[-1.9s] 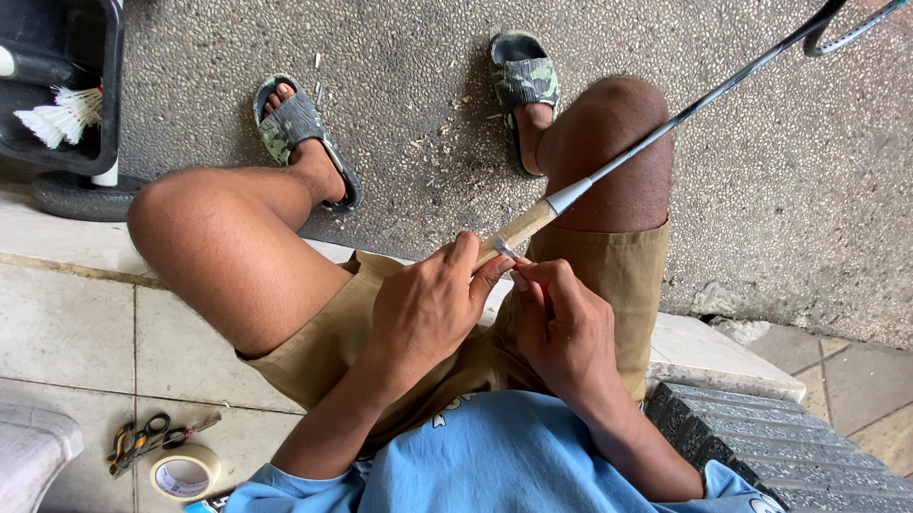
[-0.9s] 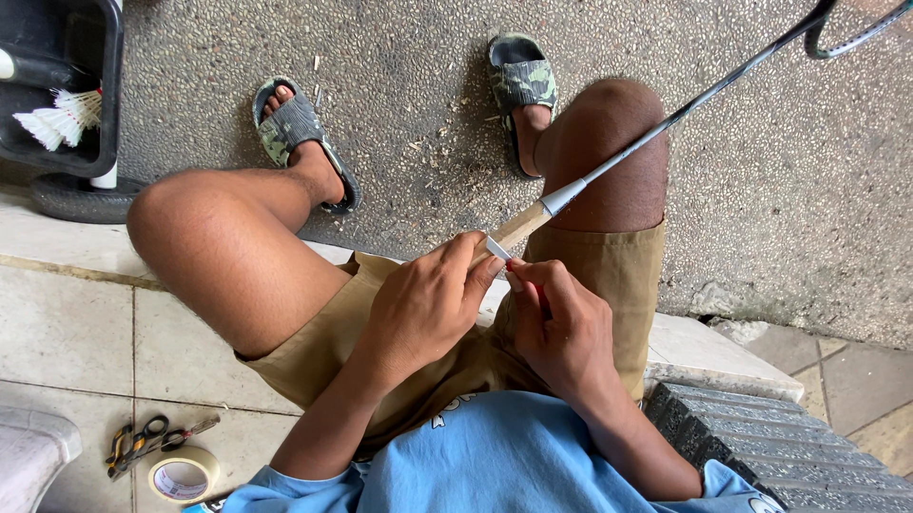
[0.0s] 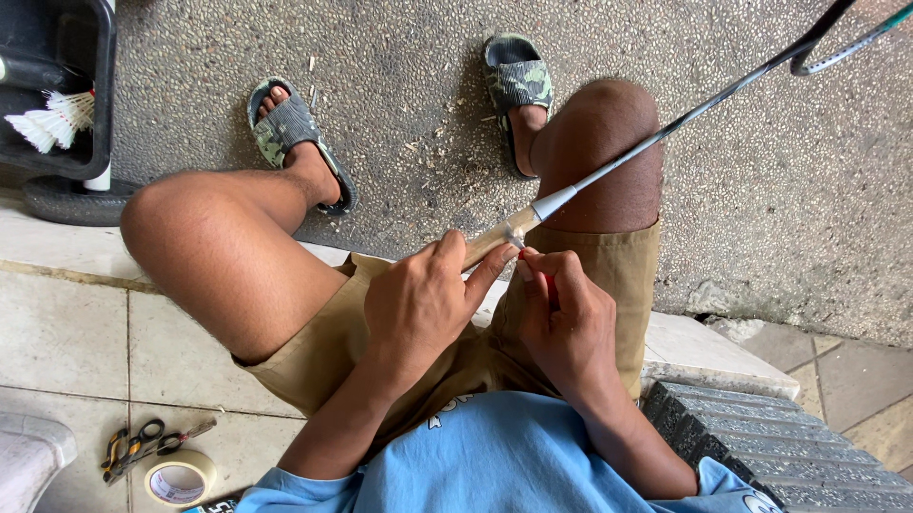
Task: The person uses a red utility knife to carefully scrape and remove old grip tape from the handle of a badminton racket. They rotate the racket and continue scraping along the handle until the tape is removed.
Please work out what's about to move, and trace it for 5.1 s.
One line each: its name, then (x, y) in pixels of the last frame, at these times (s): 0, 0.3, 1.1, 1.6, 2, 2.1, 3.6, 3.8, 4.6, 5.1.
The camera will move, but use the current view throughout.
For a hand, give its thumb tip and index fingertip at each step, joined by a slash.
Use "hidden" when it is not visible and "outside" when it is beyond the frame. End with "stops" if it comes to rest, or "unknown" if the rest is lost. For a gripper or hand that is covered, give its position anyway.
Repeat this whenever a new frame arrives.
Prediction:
badminton racket: (573, 190) (574, 183) (570, 190) (565, 190) (562, 193) (563, 194) (556, 201) stops
left hand: (510, 256)/(453, 270) (502, 255)/(480, 249) (508, 254)/(462, 264) (503, 255)/(482, 253) (506, 253)/(471, 256) (508, 253)/(466, 260) (516, 249)/(452, 269) (519, 261)/(462, 271) (518, 248)/(454, 274) (517, 251)/(461, 267)
right hand: (525, 262)/(529, 270) (516, 267)/(520, 272) (522, 264)/(527, 272) (518, 267)/(522, 272) (517, 266)/(524, 273) (523, 263)/(528, 271) (530, 261)/(535, 267) (534, 258)/(539, 267) (528, 259)/(535, 266) (531, 257)/(542, 247)

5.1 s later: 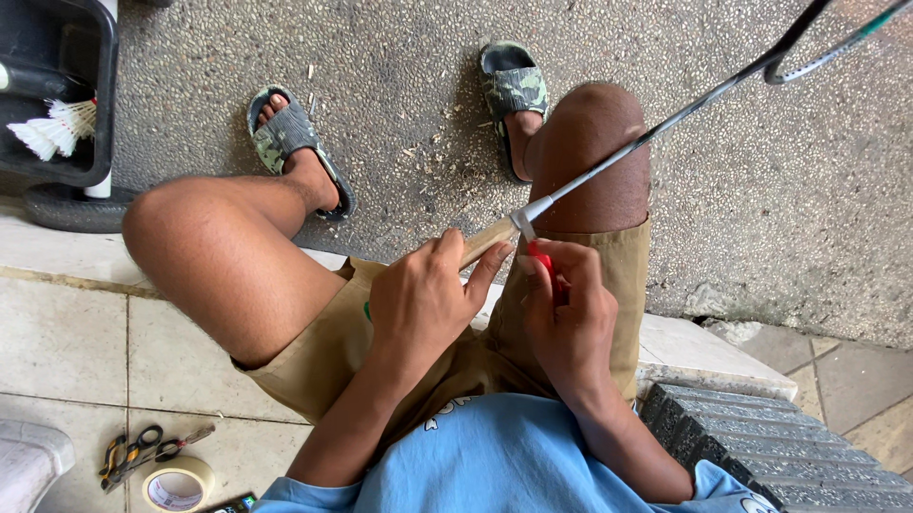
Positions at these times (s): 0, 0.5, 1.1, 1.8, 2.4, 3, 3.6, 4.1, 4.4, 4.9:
badminton racket: (551, 200) (552, 201) (552, 200) (554, 198) (555, 200) (551, 199) (557, 137) outside outside outside
red utility knife: (544, 264) (535, 275) (511, 288) (510, 292) (518, 287) (527, 273) (588, 208) (587, 45) (589, 47) (598, 48)
left hand: (513, 251)/(458, 267) (479, 273)/(466, 264) (477, 271)/(463, 272) (477, 270)/(470, 260) (483, 270)/(463, 269) (503, 255)/(449, 280) (468, 228)/(430, 241) (322, 109)/(281, 38) (266, 96)/outside (261, 89)/(220, 10)
right hand: (526, 257)/(537, 247) (534, 278)/(536, 260) (496, 286)/(500, 290) (494, 287)/(497, 291) (498, 282)/(504, 286) (513, 267)/(522, 272) (536, 197)/(546, 135) outside (563, 8)/outside outside

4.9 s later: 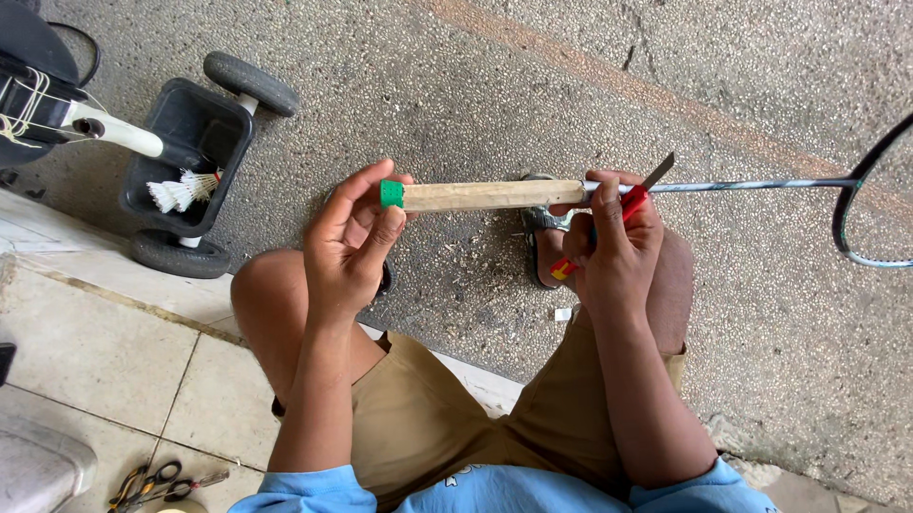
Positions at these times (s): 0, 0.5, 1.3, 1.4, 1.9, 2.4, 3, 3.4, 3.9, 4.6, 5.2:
badminton racket: (636, 188) (647, 185) (651, 185) (652, 186) (653, 187) (657, 187) (654, 187) (647, 192) (649, 192) (650, 205) (656, 203)
red utility knife: (619, 214) (630, 209) (630, 209) (630, 209) (631, 210) (635, 210) (636, 212) (632, 214) (634, 214) (637, 222) (641, 222)
left hand: (400, 212)/(386, 165) (409, 214)/(404, 174) (418, 216)/(411, 168) (417, 215)/(408, 164) (421, 223)/(423, 185) (426, 232)/(431, 193) (416, 221)/(435, 217) (400, 213)/(427, 245) (411, 220)/(439, 226) (392, 205)/(429, 262) (422, 234)/(446, 213)
right hand: (610, 184)/(593, 175) (627, 178)/(603, 177) (635, 174)/(610, 172) (633, 176)/(609, 173) (639, 174)/(613, 183) (645, 175)/(619, 189) (632, 180)/(617, 182) (627, 178)/(608, 190) (633, 176)/(614, 199) (634, 179)/(625, 204) (649, 180)/(629, 203)

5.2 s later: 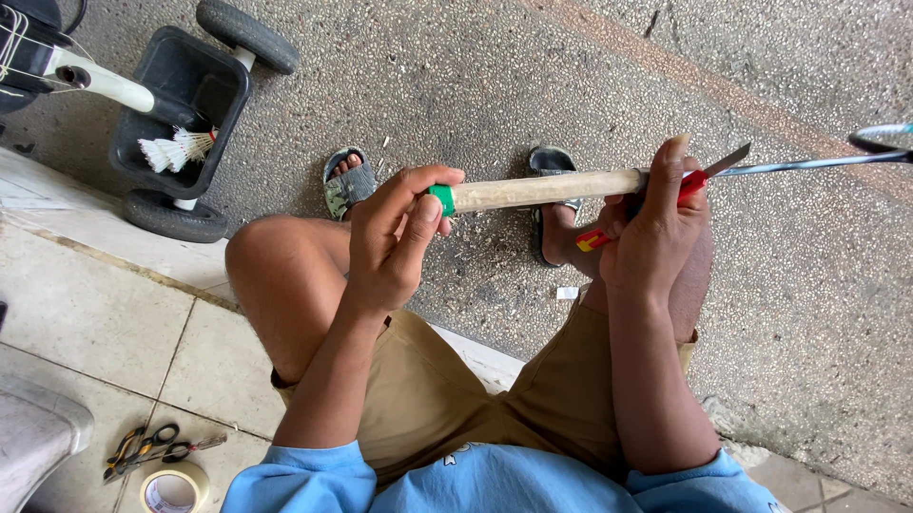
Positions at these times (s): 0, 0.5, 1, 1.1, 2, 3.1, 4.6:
badminton racket: (690, 175) (689, 171) (688, 169) (688, 168) (691, 166) (635, 144) (608, 148)
red utility knife: (668, 197) (669, 191) (665, 191) (666, 191) (667, 190) (643, 171) (625, 176)
left hand: (432, 201)/(457, 179) (429, 201)/(453, 167) (426, 197)/(453, 163) (428, 196)/(452, 165) (441, 213)/(455, 194) (594, 317)/(593, 261) (589, 334)/(564, 278)
right hand: (681, 151)/(656, 176) (671, 155)/(651, 158) (661, 164)/(651, 156) (660, 165)/(650, 156) (664, 158)/(651, 159) (631, 143)/(593, 137) (603, 149)/(576, 167)

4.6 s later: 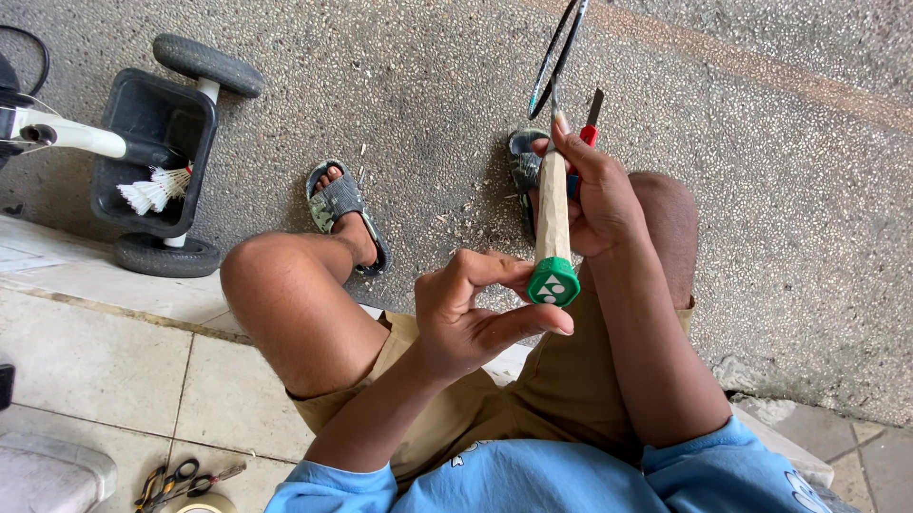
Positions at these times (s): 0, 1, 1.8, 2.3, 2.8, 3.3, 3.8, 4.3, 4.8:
badminton racket: (555, 128) (554, 132) (570, 120) (638, 134) (668, 197) (651, 209) (645, 210) stops
red utility knife: (583, 152) (571, 151) (589, 147) (649, 163) (691, 302) (566, 357) (557, 356) stops
left hand: (557, 323)/(524, 270) (558, 324)/(522, 261) (567, 346)/(540, 290) (547, 335)/(550, 259) (553, 347)/(568, 287) (528, 338)/(550, 286) stops
right hand: (556, 128)/(534, 151) (552, 120)/(533, 155) (570, 123)/(547, 142) (637, 124)/(605, 132) (685, 315)/(699, 305) (556, 366)/(556, 345) (542, 353)/(533, 344) (537, 352)/(534, 351) (539, 345)/(537, 345)

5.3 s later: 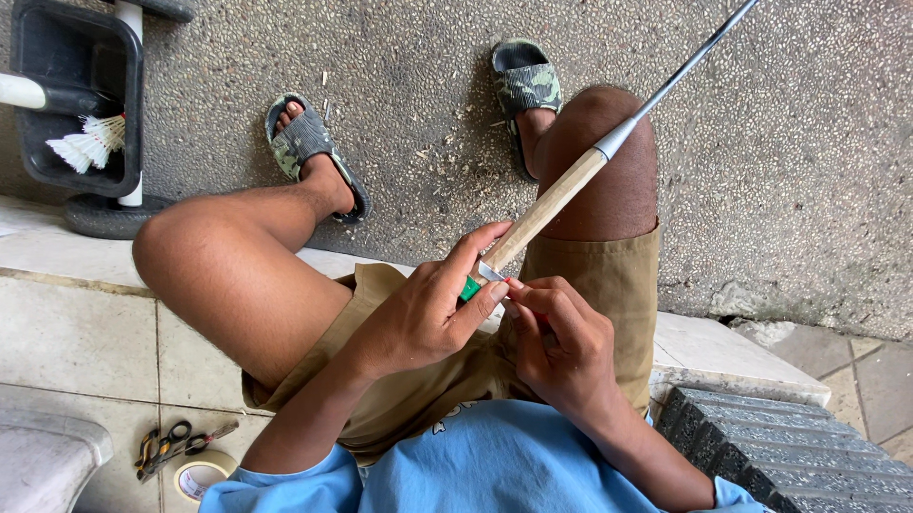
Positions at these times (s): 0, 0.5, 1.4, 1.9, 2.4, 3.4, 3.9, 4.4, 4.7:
badminton racket: (631, 123) (628, 120) (623, 120) (617, 123) (621, 121) (583, 146) stops
red utility knife: (529, 302) (528, 302) (533, 288) (525, 293) (528, 288) (509, 298) (493, 298) (500, 293) (505, 285)
left hand: (501, 283)/(516, 221) (500, 285)/(510, 226) (506, 271)/(506, 220) (498, 272)/(504, 226) (493, 274)/(498, 233) (458, 275)/(466, 254) (455, 277)/(463, 248) (468, 273)/(464, 255) (477, 267)/(464, 256)
right hand: (508, 296)/(506, 299) (502, 297)/(504, 302) (508, 281)/(510, 287) (502, 286)/(500, 292) (502, 284)/(504, 288) (490, 298)/(486, 279) (473, 292)/(464, 289) (483, 286)/(476, 288) (486, 278)/(482, 282)

